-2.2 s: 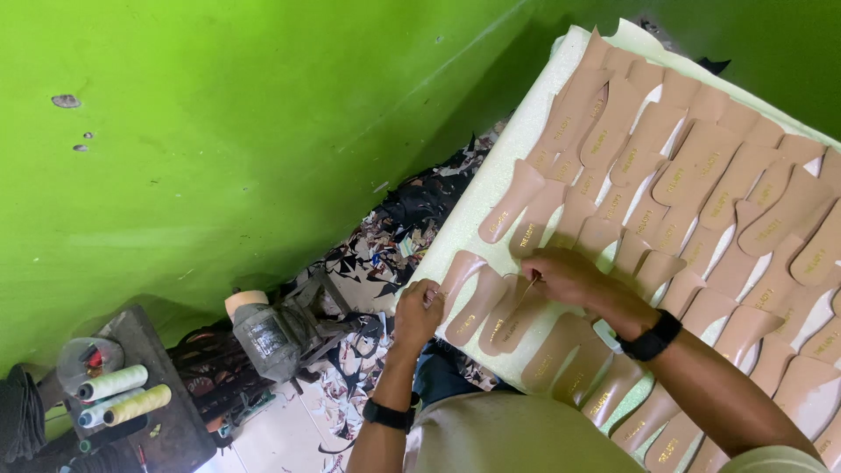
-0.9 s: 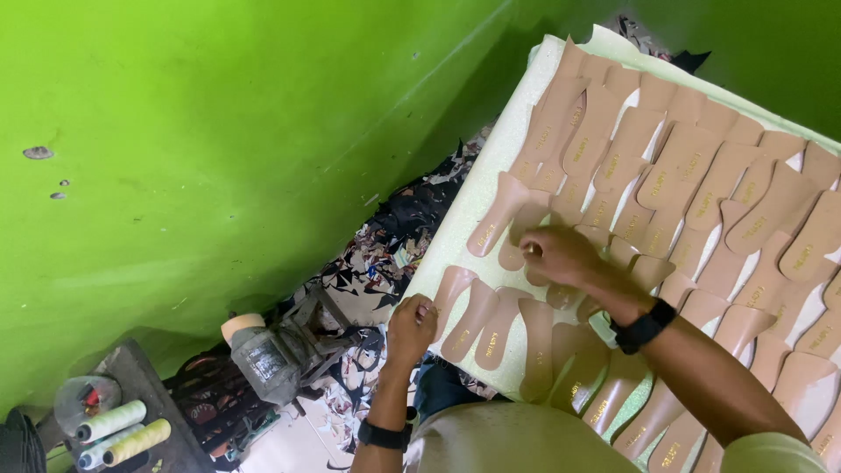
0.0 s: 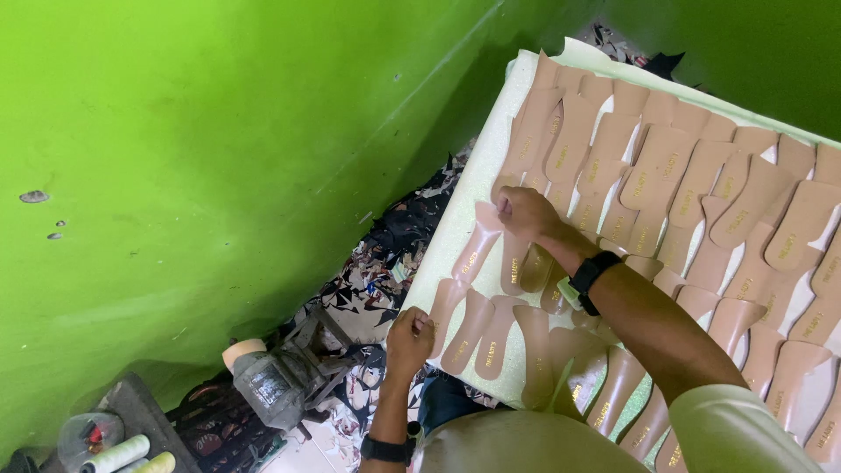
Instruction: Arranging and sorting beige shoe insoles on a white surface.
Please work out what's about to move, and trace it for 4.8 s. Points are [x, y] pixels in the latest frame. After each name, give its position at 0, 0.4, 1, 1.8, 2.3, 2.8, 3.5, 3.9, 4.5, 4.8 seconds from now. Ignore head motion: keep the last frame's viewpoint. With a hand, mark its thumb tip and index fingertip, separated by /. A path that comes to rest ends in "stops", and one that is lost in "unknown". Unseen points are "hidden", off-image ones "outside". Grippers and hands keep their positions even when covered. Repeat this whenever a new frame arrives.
beige insole with gold lettering: [445, 309] [425, 294] [457, 217] [508, 197] [510, 187] [507, 204] stops
beige insole with gold lettering: [467, 331] [467, 331] [467, 331] [467, 331] [467, 331] [467, 331] [464, 344] [505, 288] [548, 227] [547, 225]
left hand: [428, 321]/[426, 321] [407, 305]/[408, 308] [439, 227]/[439, 227] [499, 212]/[493, 208] [498, 212]/[490, 203] [461, 323]/[444, 315] [458, 341]/[452, 338] [493, 294]/[487, 288] [526, 253]/[522, 248] [528, 251]/[523, 246]
right hand: [502, 214]/[504, 209] [471, 301]/[480, 279] [485, 228]/[493, 194] [535, 161]/[536, 160] [540, 156]/[542, 157] [506, 258]/[506, 252] [472, 310]/[470, 292] [519, 257]/[517, 249] [563, 193]/[558, 191] [564, 191]/[560, 188]

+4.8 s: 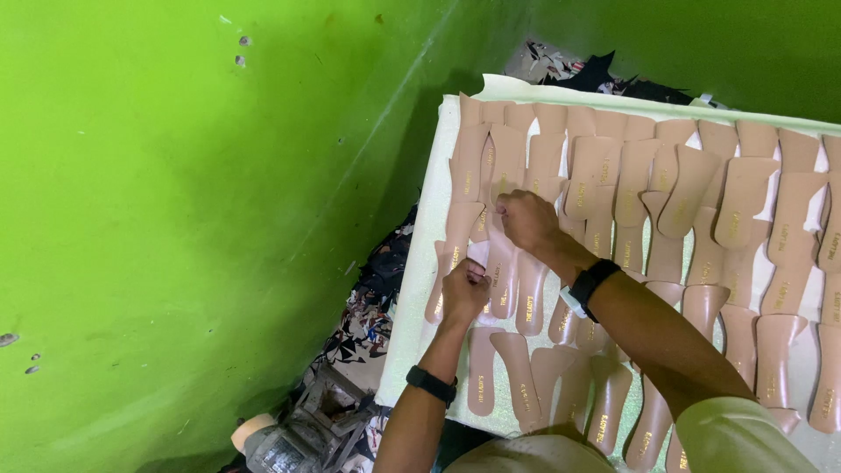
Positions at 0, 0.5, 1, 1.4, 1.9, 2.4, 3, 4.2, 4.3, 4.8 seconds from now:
beige insole with gold lettering: [501, 250] [514, 265] stops
beige insole with gold lettering: [481, 372] [481, 372] [481, 372] [481, 372] [513, 364] [546, 287] stops
beige insole with gold lettering: [518, 378] [518, 378] [518, 378] [518, 378] [518, 378] [518, 378] [518, 378] [518, 378] [518, 378] [527, 398]
left hand: [487, 278]/[483, 274] [480, 328]/[472, 321] [481, 389]/[469, 373] [488, 395]/[472, 372] [521, 380]/[507, 362] [536, 299]/[532, 293] [543, 304]/[532, 297] [559, 389]/[563, 363] [558, 385]/[561, 362] [558, 385]/[561, 374]
right hand: [508, 216]/[503, 213] [526, 297]/[518, 285] [503, 352]/[510, 337] [512, 353]/[513, 333] [526, 352]/[529, 341] [556, 244]/[561, 238] [609, 282]/[600, 260] [596, 387]/[597, 377] [596, 387]/[598, 378] [583, 401]/[590, 383]

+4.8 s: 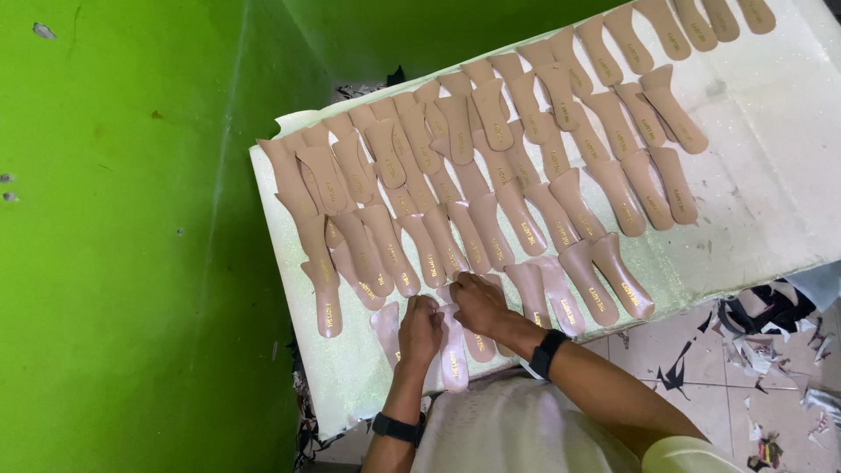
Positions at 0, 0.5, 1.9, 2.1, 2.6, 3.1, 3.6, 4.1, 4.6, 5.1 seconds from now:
beige insole with gold lettering: [453, 349] [453, 348] [414, 212] [413, 219] [413, 219] [413, 219] [413, 219] hidden hidden hidden
beige insole with gold lettering: [673, 184] [673, 184] [673, 184] [673, 184] [673, 184] [658, 189] [639, 179] [639, 173] [662, 128] [643, 113]
left hand: [440, 316]/[435, 306] [439, 315]/[435, 301] [421, 248]/[413, 245] [417, 248]/[406, 245] [480, 245]/[475, 243] [623, 230]/[617, 225] [642, 230]/[630, 224] [673, 194]/[664, 186] [685, 130]/[681, 109] [660, 89]/[659, 81]
right hand: [461, 315]/[457, 298] [459, 307]/[459, 302] [417, 190]/[405, 166] [448, 186]/[436, 159] [645, 225]/[642, 214] [697, 218]/[697, 207] [669, 203]/[686, 189] [696, 179]/[692, 178] [732, 132]/[723, 133] [704, 110]/[696, 110]

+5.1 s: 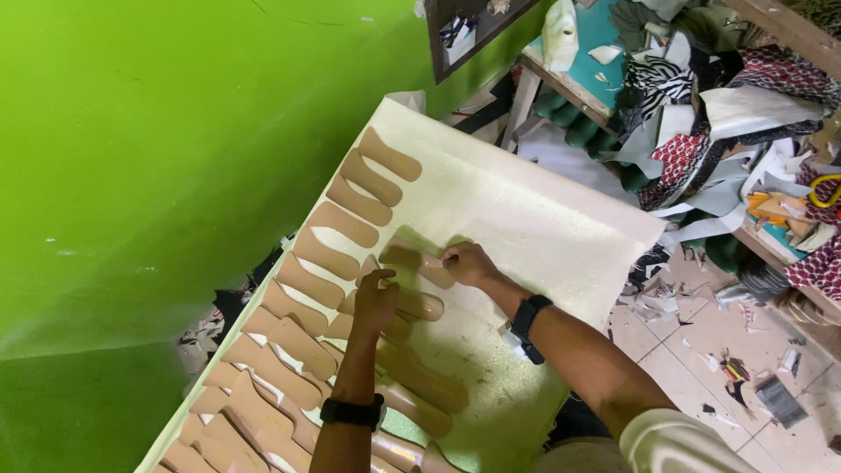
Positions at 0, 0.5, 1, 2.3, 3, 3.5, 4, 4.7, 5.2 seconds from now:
beige insole with gold lettering: [420, 260] [414, 249] [415, 250] [405, 242] stops
beige insole with gold lettering: [427, 381] [427, 381] [427, 381] [456, 327] [466, 322] [459, 238] [430, 212] [422, 175] [425, 168]
left hand: [393, 286]/[391, 273] [401, 277]/[401, 263] [403, 277]/[403, 262] [385, 311]/[383, 296] [413, 334]/[417, 323] [404, 336]/[407, 332] [410, 273]/[403, 260] [418, 245]/[414, 218] [379, 255]/[373, 247]
right hand: [446, 264]/[442, 262] [440, 247]/[435, 247] [444, 259]/[441, 242] [482, 326]/[479, 320] [490, 331]/[487, 331] [484, 270]/[481, 269] [454, 238]/[456, 234] [454, 227]/[459, 216] [429, 266]/[433, 260]

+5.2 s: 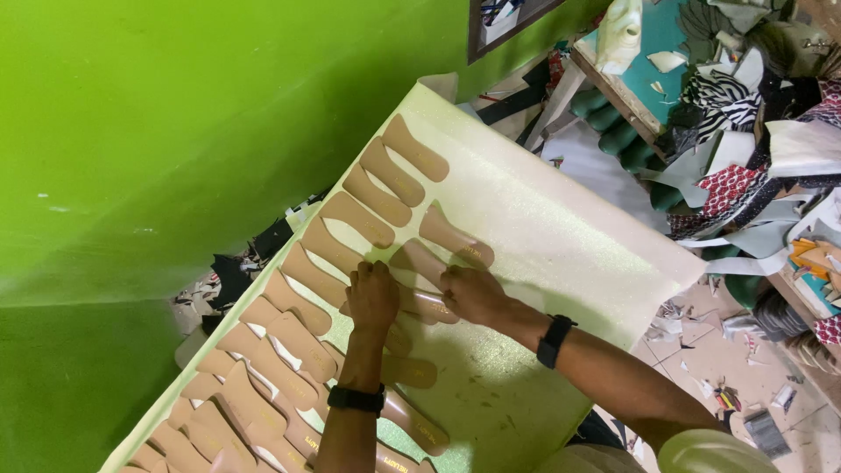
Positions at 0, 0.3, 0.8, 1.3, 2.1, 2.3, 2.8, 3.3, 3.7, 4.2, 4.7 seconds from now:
beige insole with gold lettering: [415, 301] [409, 303] [431, 312] [466, 222] [467, 217] [469, 217] stops
left hand: [392, 279]/[386, 269] [381, 286]/[377, 273] [385, 299]/[376, 268] [409, 283]/[405, 264] [460, 266]/[450, 234] [462, 262]/[450, 234] [469, 267]/[466, 243] [462, 258]/[458, 228] [453, 257]/[449, 222] [454, 255]/[448, 224] [457, 252]/[452, 214]
right hand: [444, 297]/[449, 291] [434, 311]/[433, 293] [450, 317]/[452, 310] [490, 231]/[486, 226] [497, 217]/[491, 214] [499, 219]/[494, 216] [499, 221]/[493, 219] [496, 227]/[495, 224] [497, 226]/[495, 223] [491, 229]/[500, 224] [497, 243]/[509, 225]

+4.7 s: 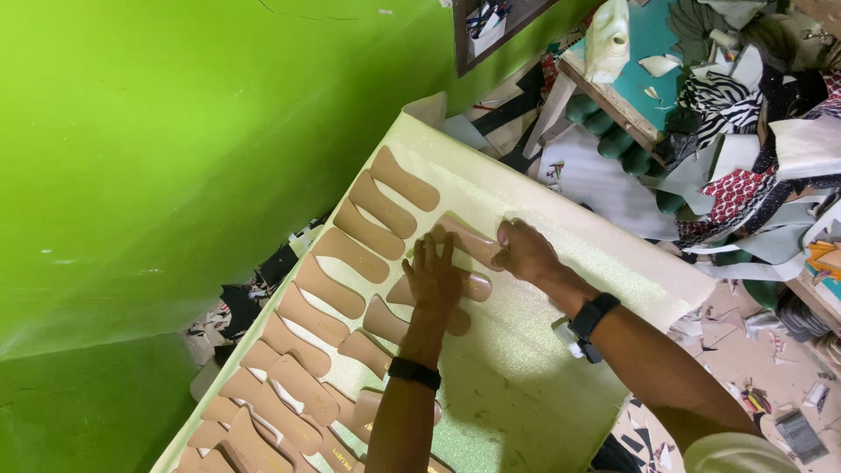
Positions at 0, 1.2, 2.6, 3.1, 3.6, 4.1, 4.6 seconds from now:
beige insole with gold lettering: hidden hidden [390, 402] [394, 410] [454, 339] [485, 210] [479, 207]
left hand: [454, 272]/[448, 234] [454, 274]/[446, 235] [355, 399]/[352, 387] [357, 411]/[349, 406] [411, 328]/[409, 318] [462, 272]/[455, 252] [486, 271]/[478, 239]
right hand: [493, 263]/[505, 244] [501, 262]/[477, 237] [421, 409]/[420, 395] [428, 417]/[430, 408] [492, 341]/[485, 333] [519, 214]/[514, 211] [514, 209]/[509, 208]

